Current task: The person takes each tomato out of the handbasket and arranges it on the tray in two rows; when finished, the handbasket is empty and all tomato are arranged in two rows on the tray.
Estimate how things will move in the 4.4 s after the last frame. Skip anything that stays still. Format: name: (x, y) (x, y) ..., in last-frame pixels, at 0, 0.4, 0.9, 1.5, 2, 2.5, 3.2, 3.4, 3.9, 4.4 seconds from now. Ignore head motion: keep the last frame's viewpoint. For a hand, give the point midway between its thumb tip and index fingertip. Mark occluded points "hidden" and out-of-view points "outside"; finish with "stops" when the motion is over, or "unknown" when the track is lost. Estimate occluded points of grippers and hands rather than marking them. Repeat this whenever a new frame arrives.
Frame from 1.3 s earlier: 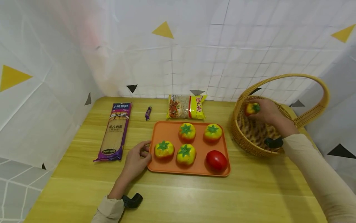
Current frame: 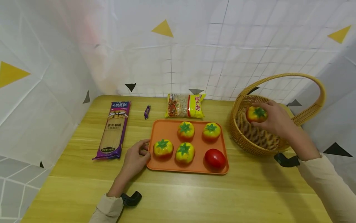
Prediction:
yellow-red tomato with green top: (256, 115) (256, 118) (256, 120) (250, 121) (238, 122) (226, 120) (209, 118) (205, 118) (194, 117) (182, 118)
right hand: (255, 115) (255, 118) (255, 121) (248, 123) (238, 123) (226, 121) (208, 119) (204, 120) (193, 119) (181, 120)

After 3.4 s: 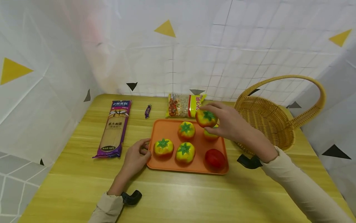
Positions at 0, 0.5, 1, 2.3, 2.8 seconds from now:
yellow-red tomato with green top: (206, 118) (195, 117) (183, 118) (165, 126) (164, 126)
right hand: (205, 120) (194, 119) (182, 120) (165, 128) (165, 128)

